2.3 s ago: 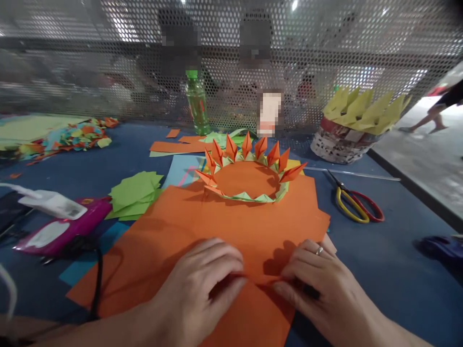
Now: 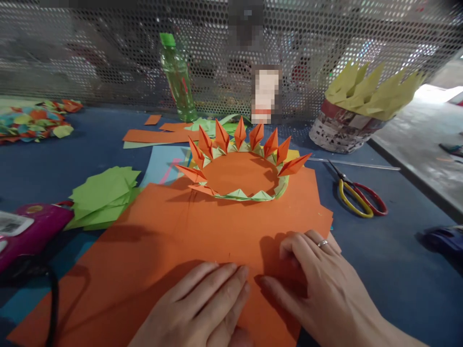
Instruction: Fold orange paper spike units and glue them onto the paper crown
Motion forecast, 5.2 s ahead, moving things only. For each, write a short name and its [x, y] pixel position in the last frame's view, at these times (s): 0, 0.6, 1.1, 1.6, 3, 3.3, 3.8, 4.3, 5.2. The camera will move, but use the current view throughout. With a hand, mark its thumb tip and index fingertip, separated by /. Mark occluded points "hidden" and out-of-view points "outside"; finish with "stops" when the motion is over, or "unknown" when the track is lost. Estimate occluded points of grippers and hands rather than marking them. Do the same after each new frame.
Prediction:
small folded orange paper: [258, 287] [257, 286] [257, 286] [257, 286] [232, 291] [243, 301] [247, 297] [247, 281] [244, 272]
left hand: [242, 315]/[248, 291] [245, 321]/[245, 292] [235, 313]/[240, 296] [220, 322]/[231, 302] [191, 321]/[210, 314] outside/[243, 328] outside/[240, 323] [240, 332]/[240, 316] [229, 328]/[236, 314]
right hand: [270, 273]/[288, 268] [256, 280]/[281, 258] [277, 284]/[293, 253] [284, 285]/[294, 257] [266, 271]/[258, 292] [270, 280]/[256, 297] [283, 310]/[263, 302] [257, 305]/[263, 309] [255, 280]/[270, 293]

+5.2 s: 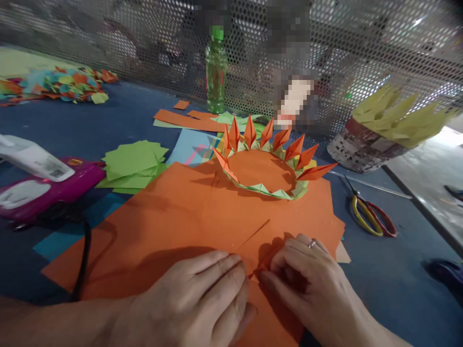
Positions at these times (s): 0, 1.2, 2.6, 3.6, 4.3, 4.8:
small folded orange paper: [259, 258] [261, 256] [276, 265] [278, 271] [276, 269] [272, 264]
left hand: [250, 301]/[250, 294] [263, 301]/[256, 295] [265, 325]/[269, 296] [280, 341]/[284, 308] [280, 322]/[280, 295] [289, 337]/[281, 290]
right hand: [266, 269]/[281, 283] [276, 273]/[283, 260] [302, 257]/[289, 226] [290, 291]/[283, 284] [288, 277]/[294, 286] [285, 278]/[294, 284]

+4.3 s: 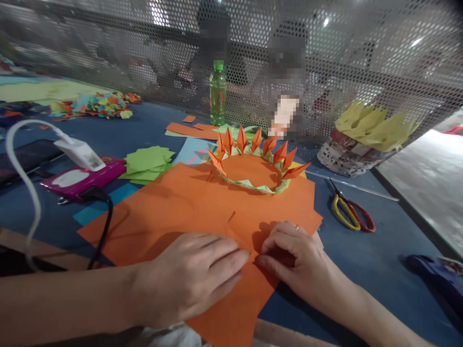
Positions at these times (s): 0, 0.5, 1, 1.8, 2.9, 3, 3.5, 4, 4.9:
left hand: [241, 270]/[249, 259] [249, 283]/[253, 260] [248, 281]/[253, 258] [249, 276]/[254, 257] [249, 282]/[246, 272] [250, 285]/[243, 277] [241, 290]/[241, 268] [245, 265]/[241, 240] [247, 298]/[248, 270]
right hand: [263, 256]/[267, 261] [263, 258]/[267, 260] [274, 248]/[271, 253] [270, 253]/[272, 253] [261, 255]/[271, 250] [262, 255]/[272, 250] [286, 238]/[265, 226] [263, 260]/[256, 261] [260, 250]/[268, 257]

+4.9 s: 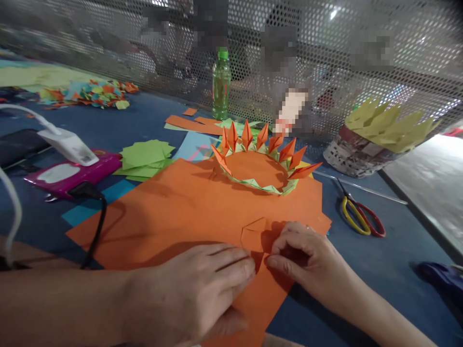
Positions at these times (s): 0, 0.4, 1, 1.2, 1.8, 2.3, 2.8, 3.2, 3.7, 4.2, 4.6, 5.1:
left hand: [257, 314]/[255, 278] [256, 307]/[256, 278] [254, 310]/[256, 277] [253, 315]/[264, 277] [249, 317]/[253, 284] [261, 314]/[264, 278] [260, 320]/[264, 277] [245, 255]/[266, 250] [247, 252]/[251, 257] [246, 249]/[251, 257] [251, 249]/[251, 258] [245, 246]/[251, 254]
right hand: [267, 256]/[276, 263] [266, 253]/[277, 263] [267, 251]/[278, 263] [266, 251]/[277, 263] [265, 253]/[277, 261] [272, 252]/[280, 248] [268, 253]/[278, 249] [268, 255]/[276, 249] [267, 256]/[277, 249] stops

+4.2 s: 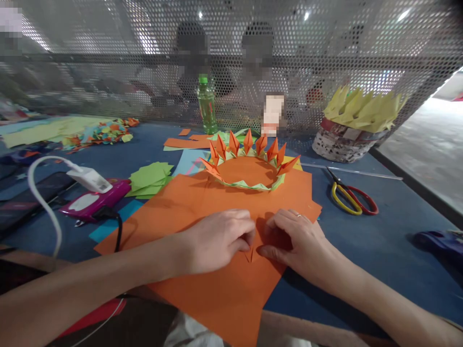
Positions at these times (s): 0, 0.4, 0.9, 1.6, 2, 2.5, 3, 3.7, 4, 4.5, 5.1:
left hand: [242, 242]/[246, 248] [245, 241]/[244, 248] [241, 240]/[245, 245] [245, 240]/[249, 252] [241, 241]/[248, 241] [244, 240]/[249, 238] [244, 244]/[244, 249] [241, 243]/[236, 238] [237, 234]/[235, 231] [237, 228]/[235, 231] [267, 293]/[269, 274]
right hand: [262, 247]/[271, 238] [262, 246]/[271, 239] [263, 246]/[272, 240] [262, 245]/[271, 240] [268, 247]/[252, 261] [260, 260]/[250, 266] [259, 261]/[250, 265] [258, 261]/[257, 271] [259, 260]/[254, 269] [263, 262]/[251, 271] [274, 211]/[268, 201]

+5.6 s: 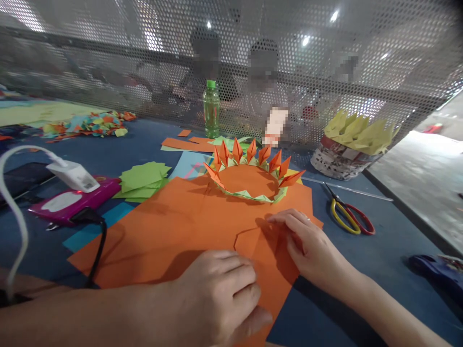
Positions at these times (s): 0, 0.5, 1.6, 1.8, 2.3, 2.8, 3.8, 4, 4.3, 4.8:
left hand: [267, 310]/[264, 302] [263, 297]/[246, 301] [235, 256]/[249, 262] [238, 262]/[253, 265] [241, 250]/[245, 264] [246, 248]/[245, 256] stops
right hand: [294, 240]/[270, 223] [291, 253]/[264, 234] [288, 264]/[259, 261] [292, 262]/[260, 265] [292, 262]/[258, 259] [289, 264]/[256, 271] [290, 266]/[257, 272] [289, 264]/[257, 272] [287, 262]/[255, 270] [292, 264]/[256, 266]

